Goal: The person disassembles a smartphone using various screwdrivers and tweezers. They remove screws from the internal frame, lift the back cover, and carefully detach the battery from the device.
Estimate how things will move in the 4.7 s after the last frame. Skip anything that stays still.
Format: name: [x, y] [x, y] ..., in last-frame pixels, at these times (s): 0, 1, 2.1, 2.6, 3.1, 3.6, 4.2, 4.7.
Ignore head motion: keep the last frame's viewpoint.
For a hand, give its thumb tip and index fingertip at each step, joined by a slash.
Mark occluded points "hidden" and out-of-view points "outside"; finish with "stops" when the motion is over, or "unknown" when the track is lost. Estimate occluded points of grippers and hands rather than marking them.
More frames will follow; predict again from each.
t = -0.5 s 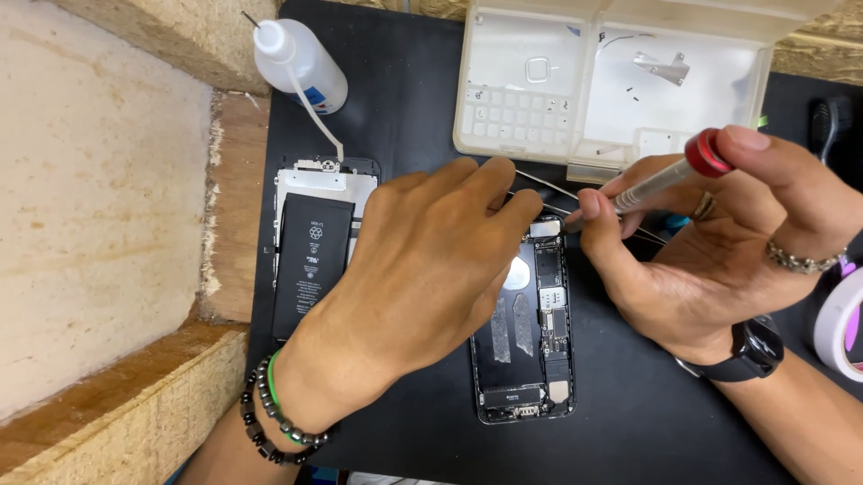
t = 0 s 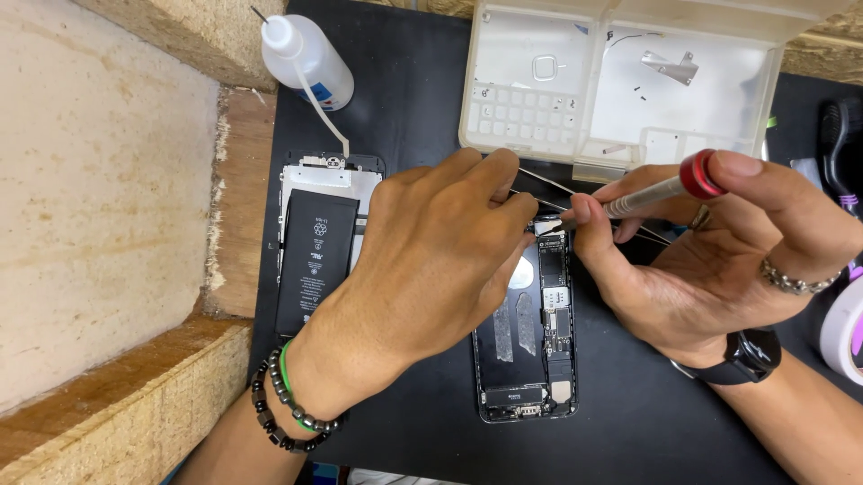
silver precision screwdriver with red cap: [642, 197] [588, 182] [555, 200] [500, 243] [510, 234] [512, 237] [519, 239] [526, 216]
left hand: [526, 230]/[491, 241] [399, 229]/[424, 248] [403, 238]/[426, 259] [440, 229]/[423, 249] [415, 231]/[431, 238] [413, 228]/[428, 243] stops
right hand: [588, 177]/[699, 166] [529, 177]/[645, 155] [495, 199]/[613, 162] [467, 259]/[512, 232] [492, 240]/[553, 205] [483, 245]/[551, 218] [481, 247]/[562, 224] [501, 228]/[573, 181]

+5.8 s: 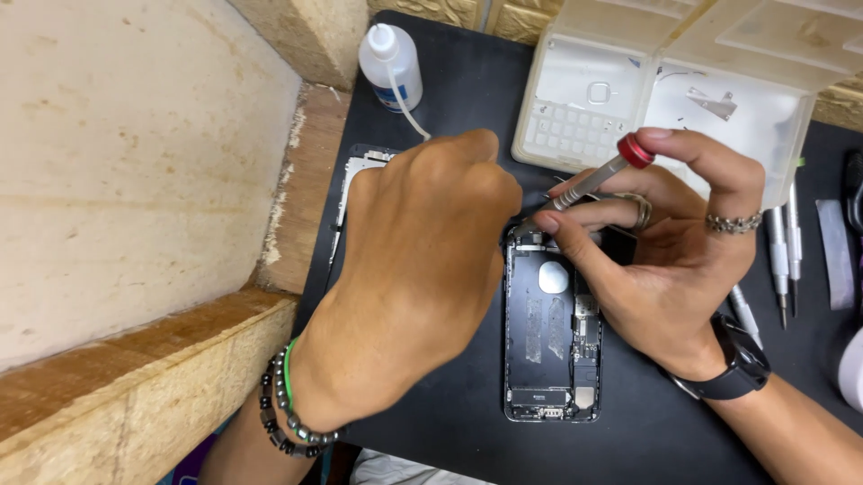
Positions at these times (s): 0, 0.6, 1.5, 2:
silver precision screwdriver with red cap: [592, 182] [574, 175] [578, 182] [582, 179]
left hand: [447, 218]/[454, 248] [436, 271]/[464, 232] [457, 293]/[472, 232] [465, 298]/[478, 234]
right hand: [542, 214]/[655, 149] [531, 204]/[632, 139] [534, 208]/[643, 151] [538, 201]/[649, 145]

